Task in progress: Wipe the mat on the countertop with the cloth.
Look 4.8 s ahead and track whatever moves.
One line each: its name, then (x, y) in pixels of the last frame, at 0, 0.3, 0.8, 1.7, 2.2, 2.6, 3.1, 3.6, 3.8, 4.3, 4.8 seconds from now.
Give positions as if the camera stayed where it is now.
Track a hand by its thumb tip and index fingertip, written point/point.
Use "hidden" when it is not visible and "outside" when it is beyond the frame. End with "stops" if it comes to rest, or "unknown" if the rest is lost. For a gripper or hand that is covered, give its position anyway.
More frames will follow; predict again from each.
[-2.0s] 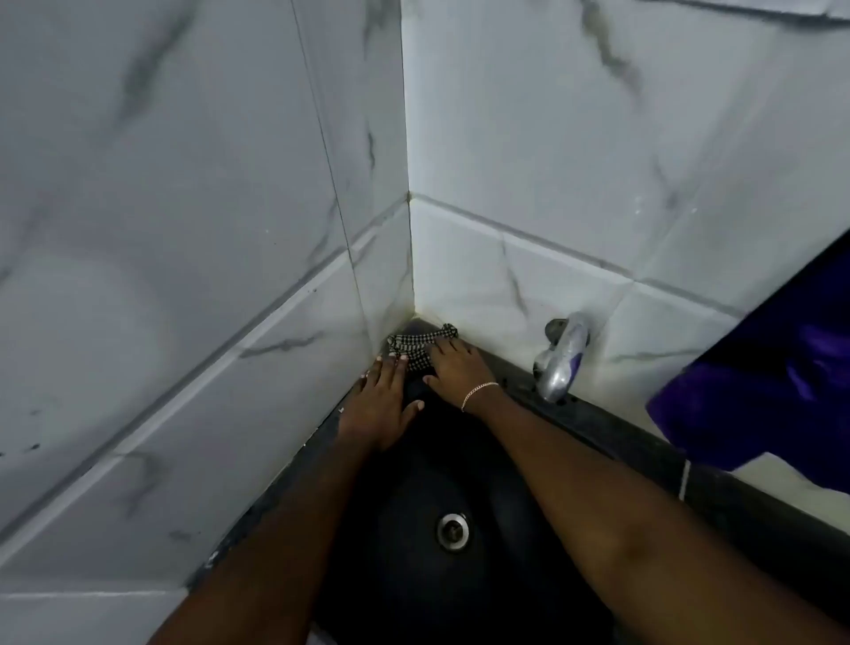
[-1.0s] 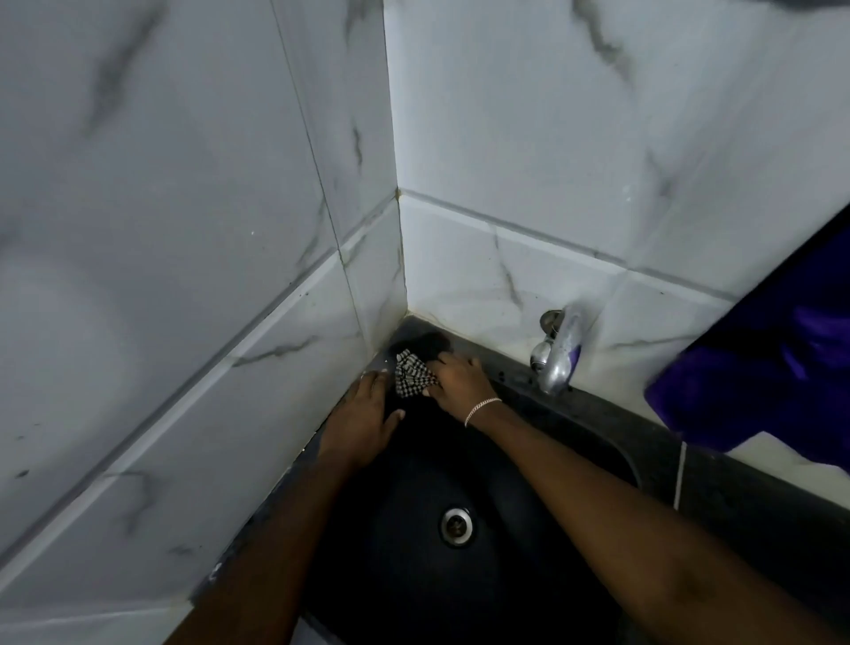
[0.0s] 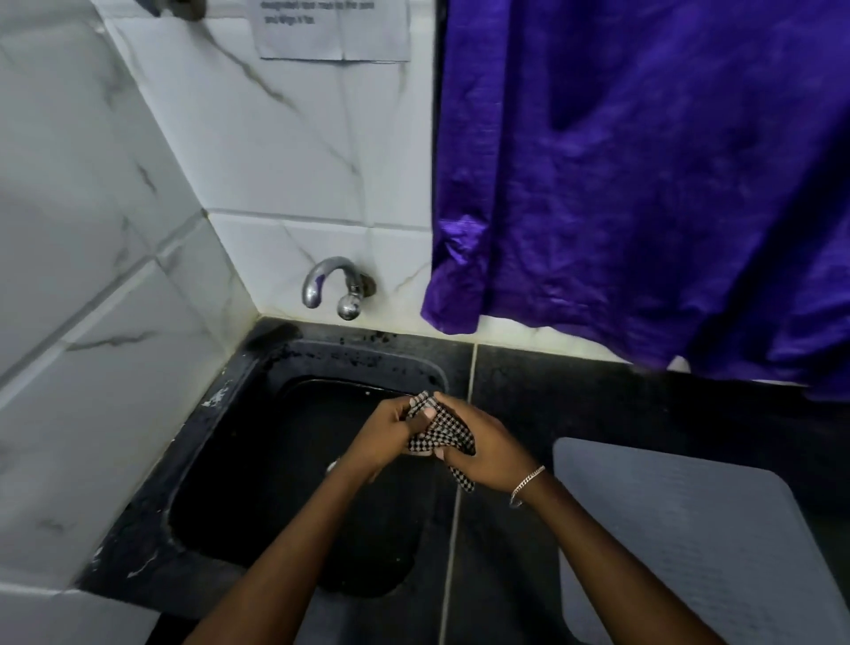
black-and-white checkered cloth: (440, 431) (521, 457) (600, 491) (655, 479) (636, 460) (599, 451) (606, 458) (608, 457) (602, 464) (621, 464) (640, 460)
left hand: (433, 409)/(441, 410) (506, 427)/(513, 437) (582, 451)/(591, 464) (576, 557)/(571, 484) (564, 541)/(574, 477) (560, 535)/(573, 471) (564, 536)/(572, 473) (567, 529)/(577, 475) (566, 531)/(573, 474) (562, 528)/(570, 472) (581, 531)/(580, 461)
right hand: (438, 450)/(435, 392) (531, 484)/(517, 435) (613, 502)/(594, 477) (655, 484)/(642, 462) (646, 467)/(625, 450) (616, 457)/(590, 446) (627, 462)/(593, 452) (625, 464)/(603, 456) (638, 476)/(589, 465) (655, 475)/(609, 464) (662, 462)/(627, 454)

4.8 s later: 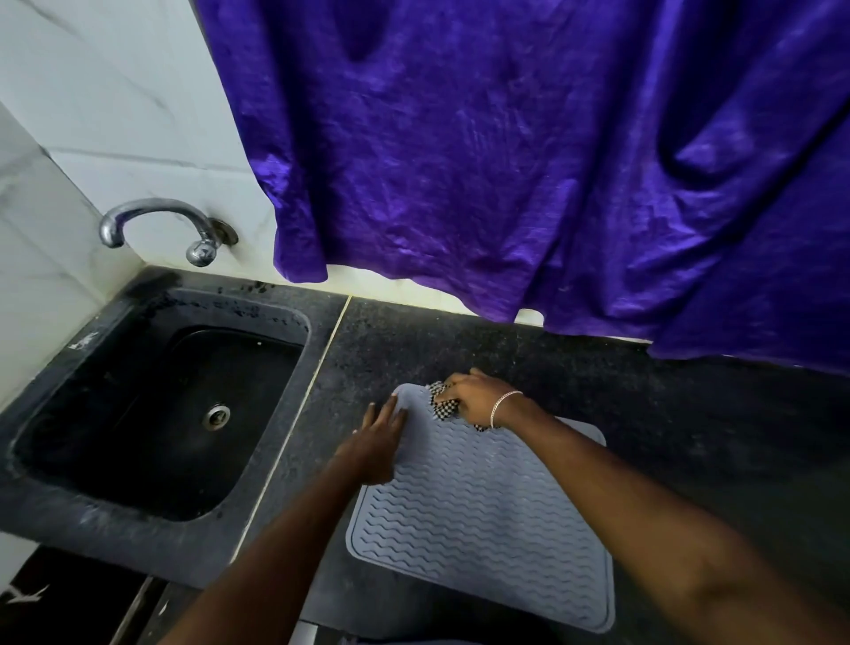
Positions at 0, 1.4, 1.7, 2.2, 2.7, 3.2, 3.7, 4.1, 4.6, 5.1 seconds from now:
black-and-white checkered cloth: (446, 404) (483, 422) (479, 423) (502, 422) (513, 428) (530, 433) (552, 428) (590, 445) (599, 443) (601, 448)
left hand: (385, 468)/(400, 405) (407, 487)/(414, 423) (410, 488)/(415, 424) (408, 488)/(415, 424) (407, 478)/(416, 419) (407, 483)/(417, 420) stops
right hand: (463, 407)/(438, 399) (506, 434)/(474, 423) (499, 434)/(471, 422) (520, 435)/(491, 423) (533, 440)/(506, 428) (547, 446)/(522, 431) (567, 444)/(543, 425) (599, 457)/(582, 437) (626, 458)/(591, 440) (632, 465)/(595, 445)

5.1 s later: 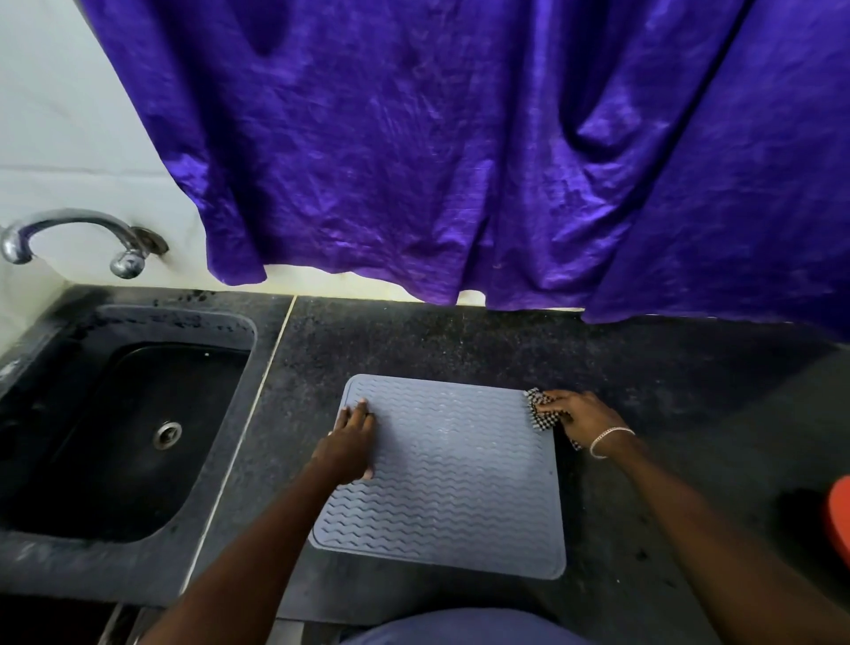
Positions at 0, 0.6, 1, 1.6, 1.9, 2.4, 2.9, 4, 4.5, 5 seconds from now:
black-and-white checkered cloth: (543, 411) (537, 423) (512, 423) (503, 423) (501, 413) (498, 419) (495, 422) (451, 417) (433, 418) (454, 412)
right hand: (571, 422)/(538, 409) (559, 433)/(527, 422) (534, 432)/(504, 420) (523, 433)/(495, 421) (521, 418)/(494, 412) (514, 426)/(490, 417) (512, 434)/(487, 420) (466, 424)/(446, 416) (448, 424)/(427, 414) (464, 415)/(456, 418)

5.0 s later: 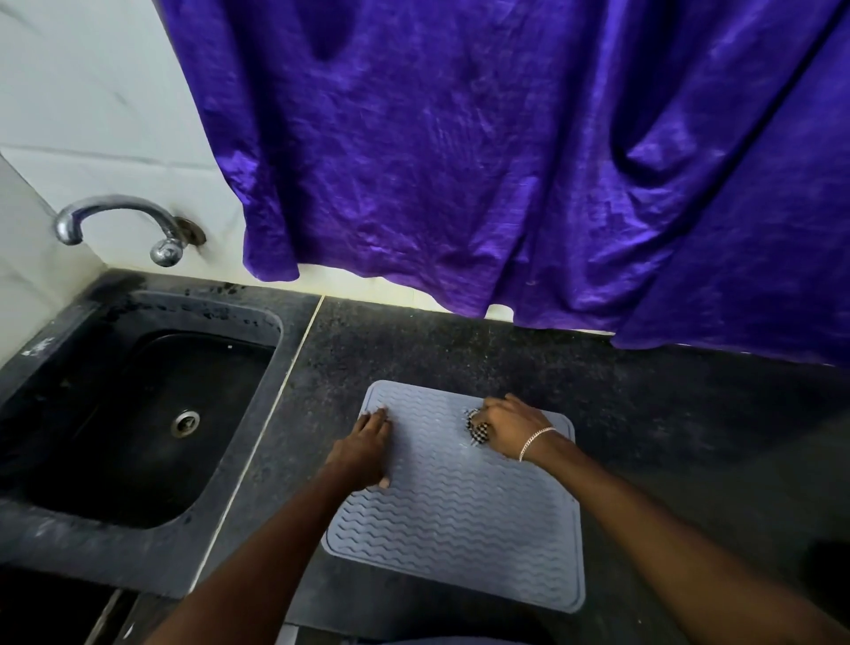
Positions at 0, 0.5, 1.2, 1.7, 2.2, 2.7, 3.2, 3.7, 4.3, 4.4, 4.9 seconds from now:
black-and-white checkered cloth: (478, 427) (479, 427) (477, 433) (449, 430) (428, 430) (445, 421) (436, 430) (428, 431) (423, 429) (427, 423) (411, 428)
left hand: (376, 477)/(386, 412) (378, 477)/(386, 413) (377, 480)/(385, 412) (378, 479)/(386, 412) (383, 478)/(386, 411) (372, 465)/(388, 409) (367, 474)/(385, 409) (360, 480)/(375, 414) (348, 481)/(372, 416) (349, 480)/(372, 415) (349, 474)/(368, 412)
right hand: (488, 432)/(479, 433) (494, 429)/(485, 423) (488, 437)/(477, 428) (466, 439)/(448, 428) (440, 434)/(423, 425) (451, 427)/(445, 416) (446, 434)/(446, 422) (436, 437)/(430, 424) (431, 440)/(422, 424) (433, 432)/(427, 418) (415, 428)/(419, 417)

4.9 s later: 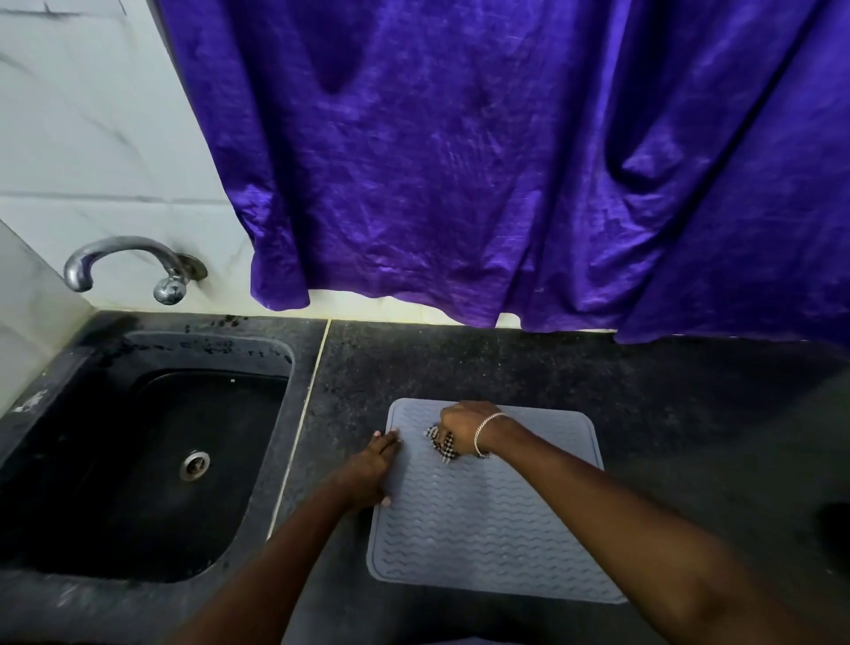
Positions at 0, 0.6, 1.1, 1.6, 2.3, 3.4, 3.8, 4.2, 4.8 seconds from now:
black-and-white checkered cloth: (444, 443) (439, 439) (420, 440) (405, 439) (408, 440) (410, 442) (439, 457) (412, 458) (441, 455)
left hand: (386, 496)/(395, 432) (381, 487)/(390, 431) (380, 503)/(391, 439) (383, 504)/(393, 437) (383, 504)/(391, 437) (385, 505)/(378, 434) (384, 506)/(379, 437) (384, 505)/(380, 434) (383, 504)/(389, 434)
right hand: (449, 442)/(449, 431) (448, 443)/(444, 430) (438, 442)/(422, 436) (425, 440)/(400, 436) (429, 440)/(404, 435) (431, 440)/(403, 436) (459, 452)/(433, 454) (418, 463)/(413, 443) (443, 460)/(442, 445)

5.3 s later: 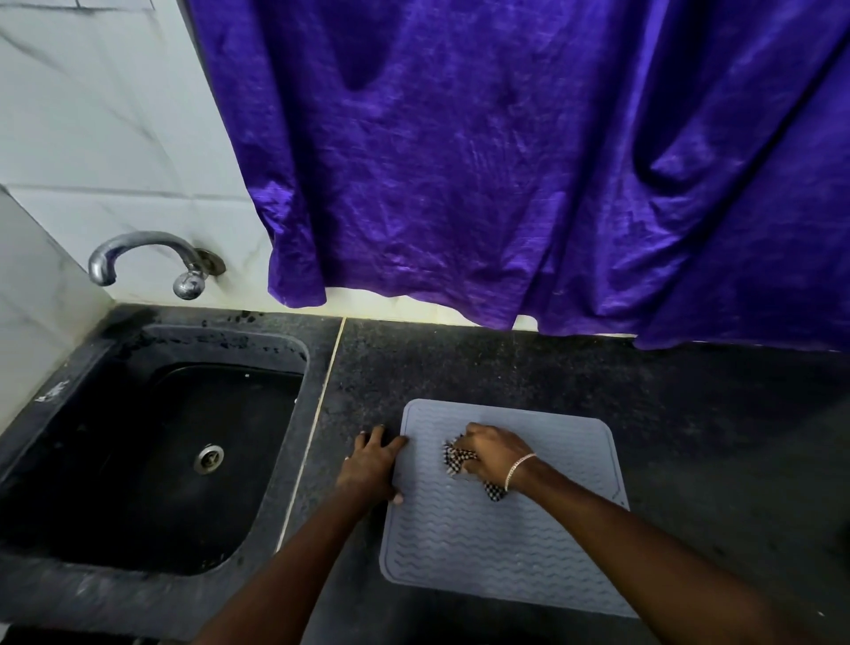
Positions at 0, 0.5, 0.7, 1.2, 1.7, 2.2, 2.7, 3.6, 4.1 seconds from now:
black-and-white checkered cloth: (462, 460) (442, 458) (477, 459) (475, 460) (465, 460) (454, 459) (482, 464) (488, 461) (535, 463)
left hand: (397, 507)/(403, 437) (396, 505)/(403, 436) (396, 504)/(403, 435) (396, 506)/(403, 435) (396, 505)/(404, 436) (397, 505)/(404, 435) (398, 504)/(405, 433) (397, 494)/(409, 437) (401, 488)/(410, 452)
right hand: (465, 465)/(461, 452) (446, 461)/(442, 447) (478, 463)/(476, 450) (478, 466)/(464, 444) (469, 467)/(457, 446) (454, 464)/(444, 445) (481, 468)/(474, 451) (486, 467)/(478, 447) (534, 471)/(522, 451)

